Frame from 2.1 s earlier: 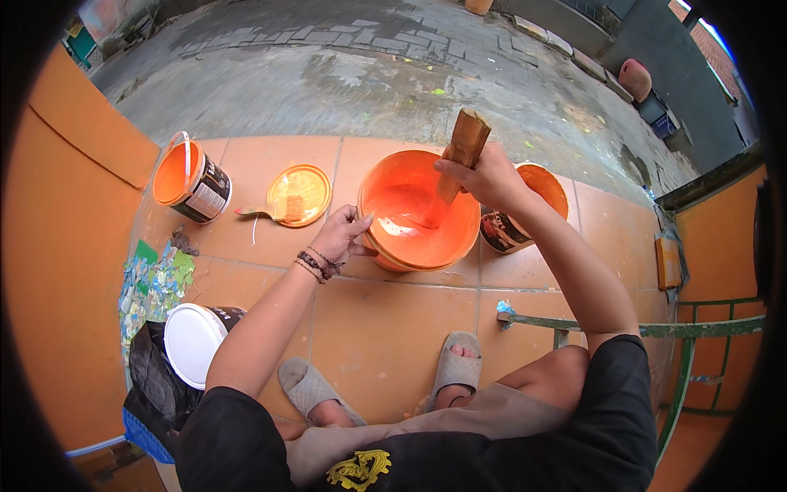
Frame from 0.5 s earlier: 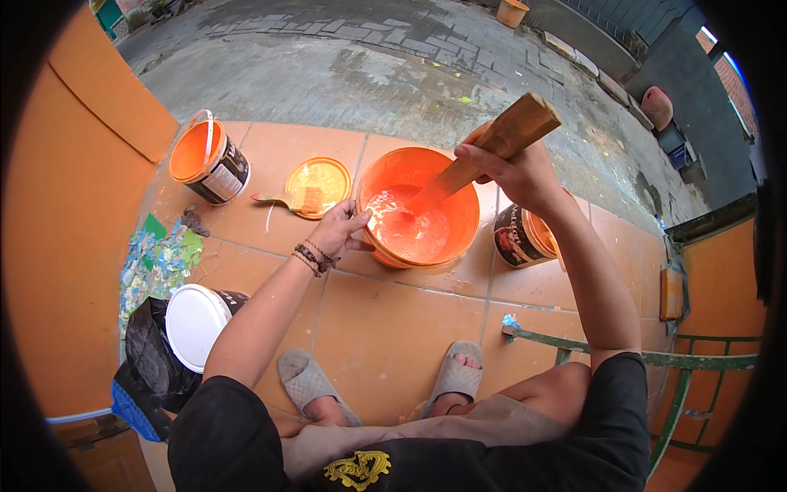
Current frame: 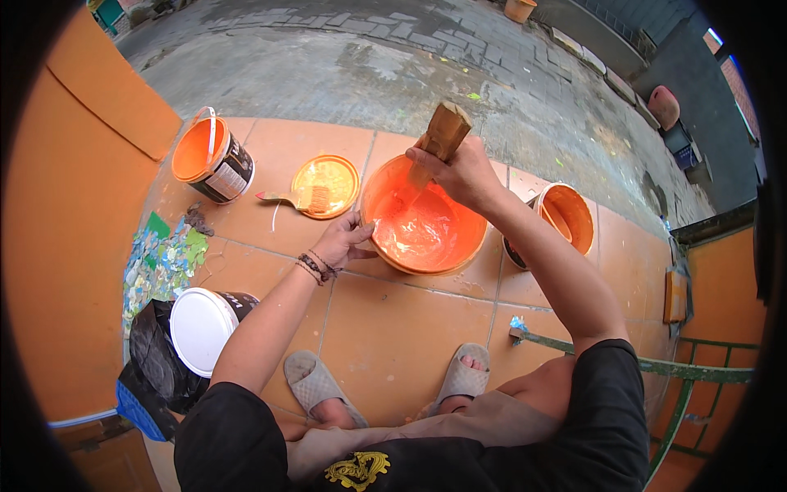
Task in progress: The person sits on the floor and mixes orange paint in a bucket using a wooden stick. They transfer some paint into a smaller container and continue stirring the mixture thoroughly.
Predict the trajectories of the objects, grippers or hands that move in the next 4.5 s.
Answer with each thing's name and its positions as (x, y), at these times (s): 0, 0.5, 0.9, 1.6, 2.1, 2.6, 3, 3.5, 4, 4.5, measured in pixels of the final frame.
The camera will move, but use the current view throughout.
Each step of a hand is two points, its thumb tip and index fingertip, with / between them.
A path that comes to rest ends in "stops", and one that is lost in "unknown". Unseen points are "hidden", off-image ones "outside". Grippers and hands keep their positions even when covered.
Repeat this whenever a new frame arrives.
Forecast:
wooden stirring stick: (427, 162) (454, 215) (474, 163) (481, 172) (434, 202) (437, 167) (466, 195) (434, 186) (450, 154) (476, 161)
left hand: (371, 224)/(377, 220) (371, 224)/(365, 221) (371, 226)/(363, 220) stops
right hand: (415, 154)/(422, 152) (440, 211)/(447, 204) (464, 148)/(468, 150) (469, 159)/(475, 161) (422, 195)/(429, 190) (426, 159)/(433, 157) (456, 183)/(461, 181) (424, 178)/(430, 173) (438, 148)/(442, 148) (464, 149)/(467, 149)

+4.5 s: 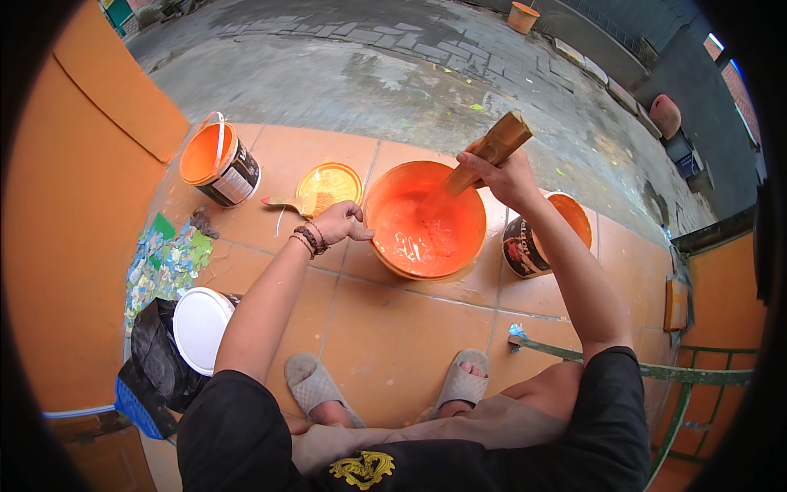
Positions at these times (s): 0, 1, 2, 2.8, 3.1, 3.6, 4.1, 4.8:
wooden stirring stick: (472, 170) (468, 169) (418, 212) (444, 207) (453, 163) (477, 183) (454, 203) (477, 187)
right hand: (460, 159)/(464, 158) (457, 154)/(461, 156) (407, 209)/(413, 200) (435, 200)/(441, 194) (443, 155)/(448, 154) (465, 168)/(470, 170) (446, 191)/(454, 186) (467, 170)/(472, 170)

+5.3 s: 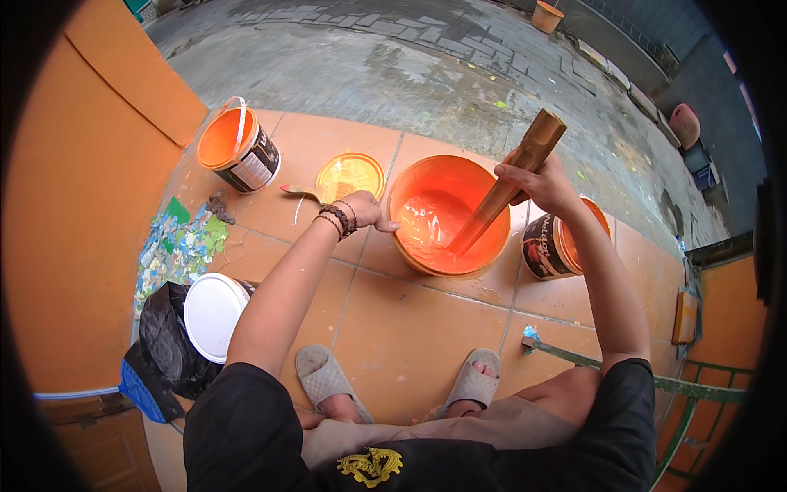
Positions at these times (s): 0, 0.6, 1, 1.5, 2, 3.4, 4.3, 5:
wooden stirring stick: (507, 186) (507, 176) (441, 196) (478, 159) (501, 161) (473, 172) (500, 178) (501, 162)
right hand: (498, 167)/(504, 167) (498, 158)/(501, 158) (435, 190)/(444, 184) (469, 151)/(475, 148) (492, 146)/(497, 148) (466, 161)/(472, 158) (491, 162)/(495, 161) (491, 146)/(496, 149)

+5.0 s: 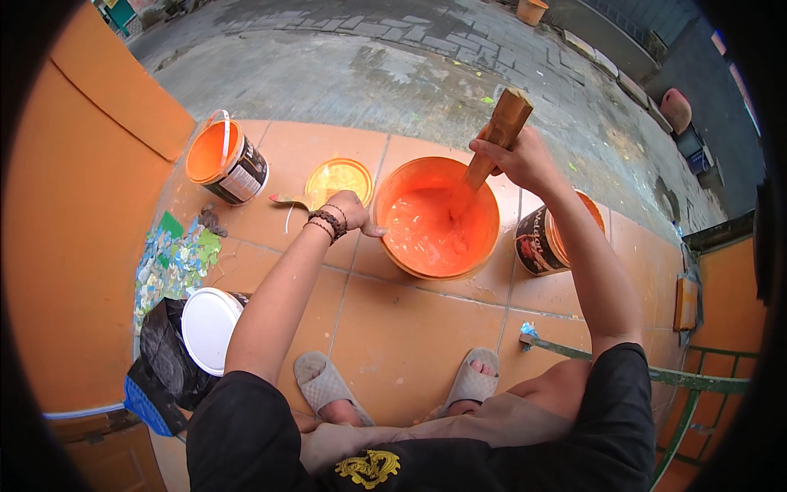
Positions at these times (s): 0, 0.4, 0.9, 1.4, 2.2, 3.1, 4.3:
wooden stirring stick: (483, 161) (459, 202) (439, 191) (429, 178) (488, 166) stops
right hand: (472, 145)/(477, 149) (446, 189)/(452, 183) (432, 186)/(437, 181) (425, 178)/(430, 167) (486, 146)/(490, 148) (469, 156)/(471, 156) (473, 151)/(478, 150)

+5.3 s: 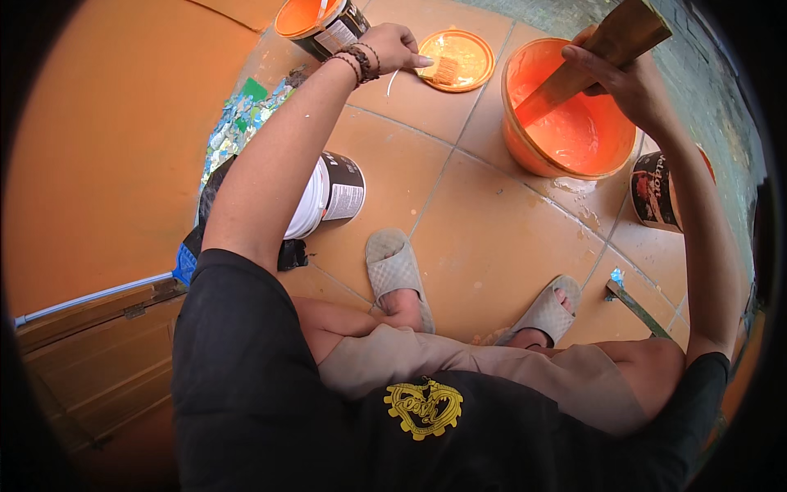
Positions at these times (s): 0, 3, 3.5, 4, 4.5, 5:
wooden stirring stick: (578, 71) hidden hidden (584, 102) (621, 115) (569, 77)
left hand: (432, 65)/(411, 58) (268, 131)/(252, 133) (268, 131)/(249, 138) (272, 113)/(257, 108) (249, 28)/(237, 41) (260, 92)/(252, 98)

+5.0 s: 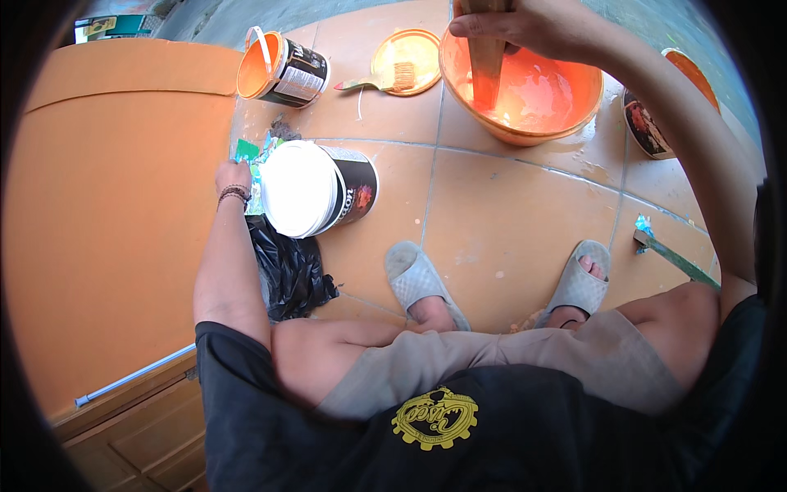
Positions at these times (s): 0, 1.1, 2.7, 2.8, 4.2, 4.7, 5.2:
wooden stirring stick: (487, 37) outside (550, 9) (554, 3) outside (501, 18) (465, 2)
left hand: (249, 151)/(245, 157) (250, 152)/(245, 156) (282, 106)/(275, 107) (297, 98)/(291, 100) (432, 90)/(434, 93) (429, 116)/(430, 118) (419, 117)/(423, 126)
right hand: (485, 15)/(498, 8) outside (531, 1)/outside outside outside (481, 12)/(490, 8) (449, 11)/outside

